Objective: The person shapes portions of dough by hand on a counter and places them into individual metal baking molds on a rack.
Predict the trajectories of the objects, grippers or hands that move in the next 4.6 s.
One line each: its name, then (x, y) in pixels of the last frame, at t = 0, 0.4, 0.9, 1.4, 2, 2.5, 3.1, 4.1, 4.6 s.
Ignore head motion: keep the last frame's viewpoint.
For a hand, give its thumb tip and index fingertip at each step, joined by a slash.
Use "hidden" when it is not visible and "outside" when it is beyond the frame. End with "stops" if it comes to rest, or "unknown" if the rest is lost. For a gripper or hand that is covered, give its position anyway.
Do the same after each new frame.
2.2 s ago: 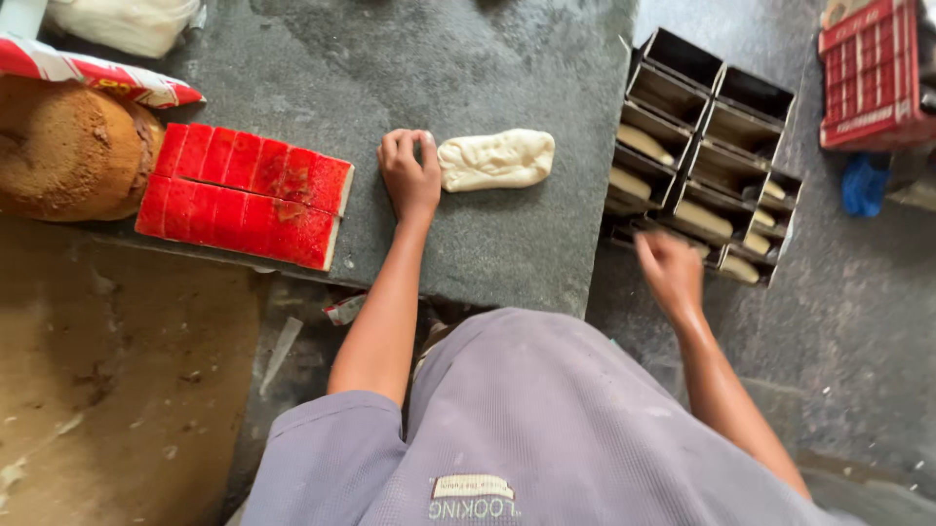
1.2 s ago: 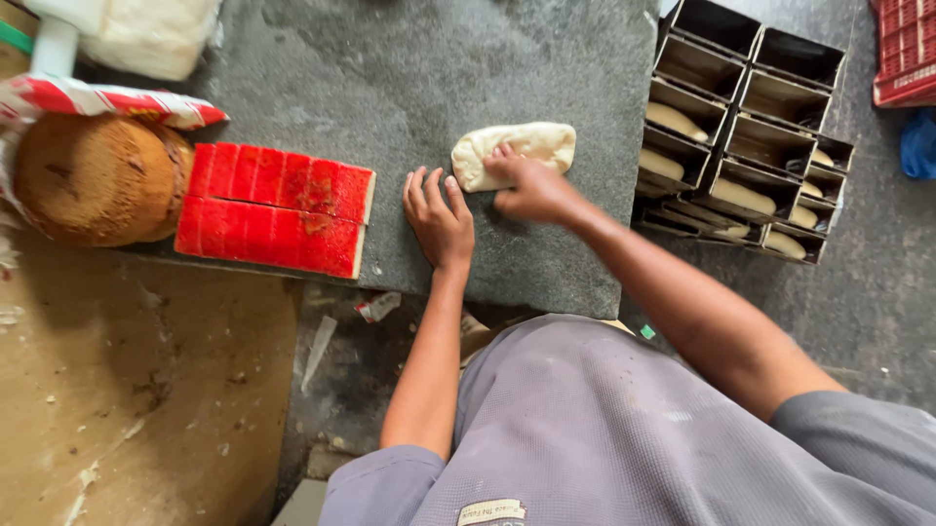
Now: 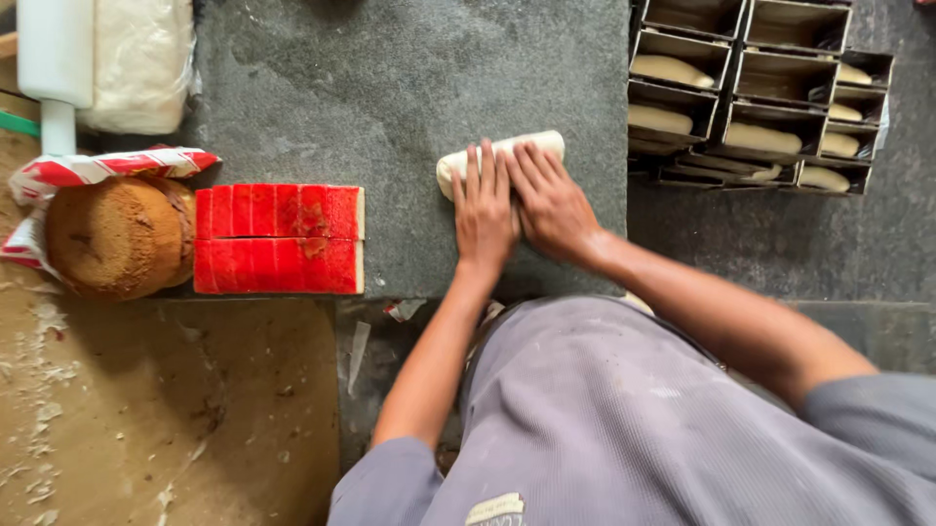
white dough portion: (500, 162) (502, 163) (507, 158) (497, 173) (487, 162) (498, 193) (463, 181) (445, 124) (481, 146)
left hand: (511, 196)/(497, 154) (517, 207)/(501, 169) (483, 79)/(476, 78) (470, 127)/(450, 111) (489, 159)/(473, 118) (495, 206)/(480, 183) (458, 177)/(437, 156) (419, 71)/(380, 42) (456, 198)/(419, 133)
right hand: (523, 204)/(514, 160) (522, 204)/(512, 159) (514, 41)/(508, 50) (474, 141)/(481, 115) (481, 168)/(484, 115) (512, 211)/(512, 176) (469, 180)/(470, 156) (431, 73)/(439, 35) (532, 170)/(536, 107)

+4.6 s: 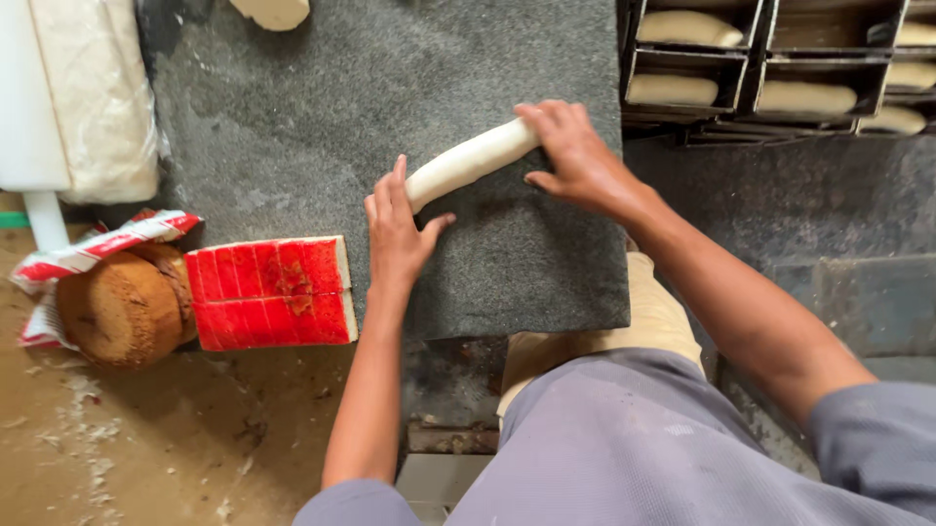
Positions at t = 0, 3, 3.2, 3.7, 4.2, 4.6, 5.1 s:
white dough portion: (469, 159) (642, 47) stops
white dough portion: hidden hidden (605, 135) (518, 241) (538, 248) (583, 265) (605, 267)
right hand: (531, 176)/(527, 104) (676, 257)/(670, 247) (685, 192)/(649, 183) (547, 175)/(523, 178) (576, 164)/(527, 176) (623, 190)/(578, 195) (640, 187)/(596, 191)

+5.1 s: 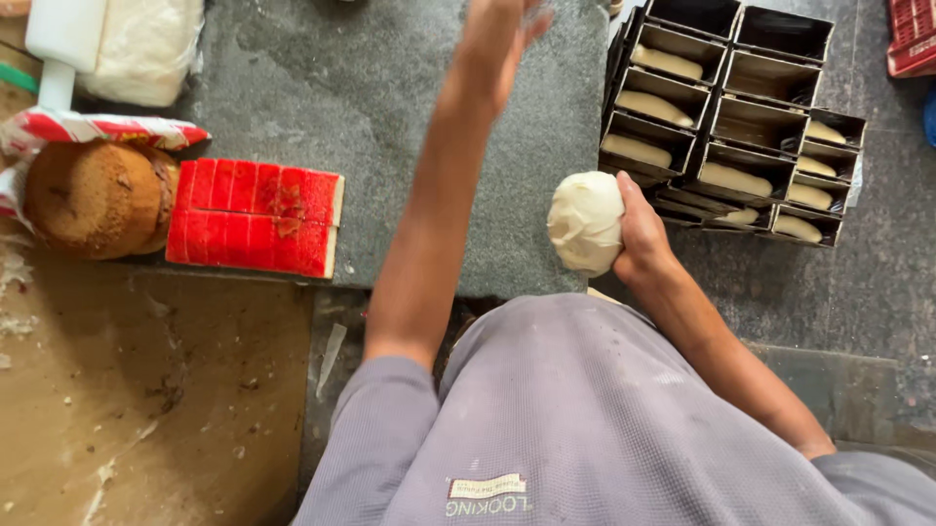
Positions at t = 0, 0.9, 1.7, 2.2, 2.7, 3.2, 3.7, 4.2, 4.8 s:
white dough portion: (586, 222) (568, 181) (477, 169) (485, 134) (494, 182) (511, 217) (510, 204) stops
right hand: (621, 172)/(582, 179) (609, 147)/(556, 162) (456, 210)/(475, 200) (445, 109)/(470, 119) (469, 114)/(469, 96) (480, 186)/(485, 146) (559, 186)/(573, 180) (555, 189)/(562, 179) (567, 185)/(568, 174)

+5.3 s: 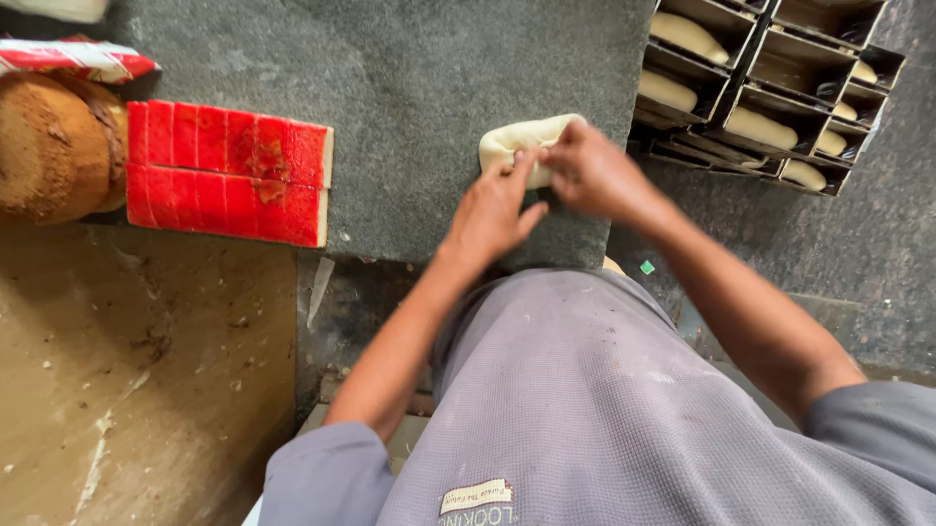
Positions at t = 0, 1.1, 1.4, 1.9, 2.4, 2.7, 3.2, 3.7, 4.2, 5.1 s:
white dough portion: (532, 149) (518, 137) (523, 148) (525, 134) (539, 122) (527, 116) (531, 134) (530, 139) (541, 135) (563, 208)
lumpy white dough ball: hidden hidden hidden hidden (250, 57) (250, 57) (250, 57) (250, 57) (263, 43) (432, 169)
left hand: (541, 209)/(532, 146) (529, 111)/(518, 113) (524, 116)/(521, 110) (537, 182)/(532, 168) (533, 135)/(528, 121) (532, 75)/(520, 48) (534, 91)/(521, 76) (389, 14)/(386, 0) (291, 23)/(245, 4) (377, 112)/(427, 97)
right hand: (553, 175)/(538, 154) (524, 105)/(520, 94) (529, 100)/(528, 101) (534, 180)/(535, 150) (549, 118)/(552, 84) (531, 85)/(535, 57) (537, 84)/(538, 75) (529, 75)/(538, 78) (531, 75)/(544, 68) (478, 201)/(475, 163)

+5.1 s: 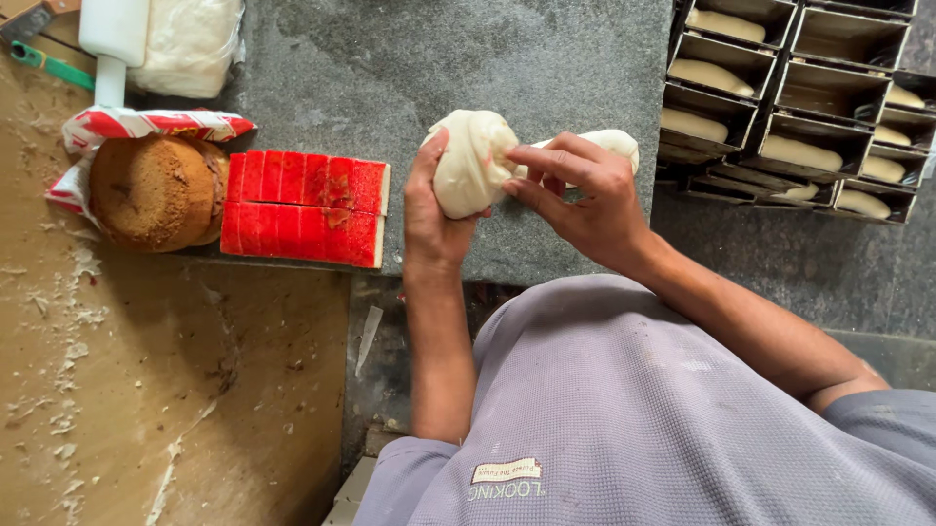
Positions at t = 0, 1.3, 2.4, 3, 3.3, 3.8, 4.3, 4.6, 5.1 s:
white dough portion: (578, 152) (578, 152) (578, 152) (578, 152) (578, 152) (578, 152) (578, 152) (541, 176) (547, 174)
lumpy white dough ball: (472, 162) (510, 173) (496, 168) (475, 152) (347, 37) (333, 69) stops
left hand: (431, 131)/(469, 122) (477, 139)/(511, 132) (476, 137)/(497, 131) (459, 125)/(456, 111) (326, 55)/(322, 53) (199, 96)/(198, 89) (514, 44)/(499, 44) (543, 135)/(529, 114) (547, 143)/(540, 118)
right hand: (510, 189)/(506, 155) (560, 163)/(560, 145) (616, 118)/(614, 120) (626, 123)/(631, 117) (529, 182)/(524, 175) (454, 340)/(408, 338) unknown

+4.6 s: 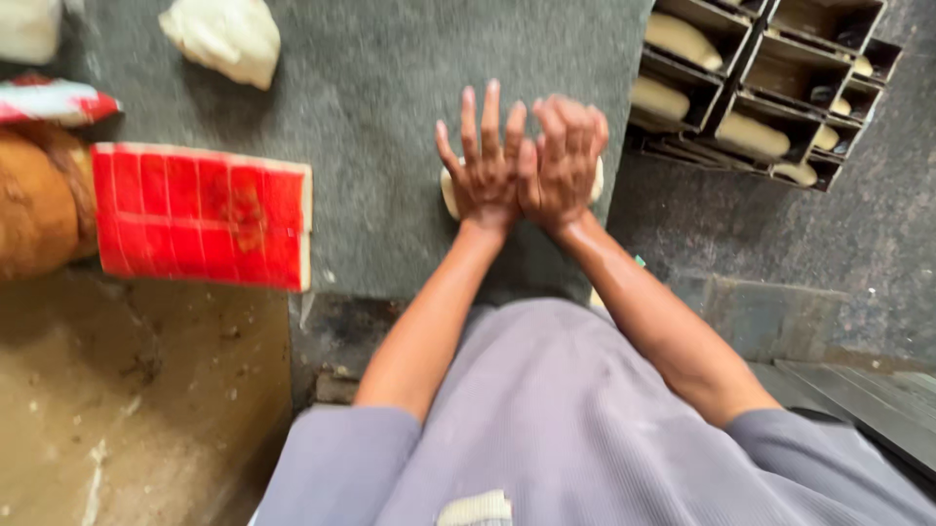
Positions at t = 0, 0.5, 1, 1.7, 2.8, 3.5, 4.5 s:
white dough portion: (522, 184) (530, 173) (539, 218) (555, 174) (540, 181) (544, 187) (775, 186)
left hand: (527, 126)/(512, 95) (530, 127)/(524, 91) (540, 261)/(547, 219) (554, 188)/(560, 137) (528, 142)/(511, 105) (535, 183)/(515, 143) (722, 189)/(696, 161)
right hand: (525, 141)/(542, 104) (531, 135)/(541, 97) (518, 283)/(549, 216) (534, 205)/(568, 137) (546, 138)/(559, 120) (545, 180)/(561, 143) (815, 202)/(838, 164)

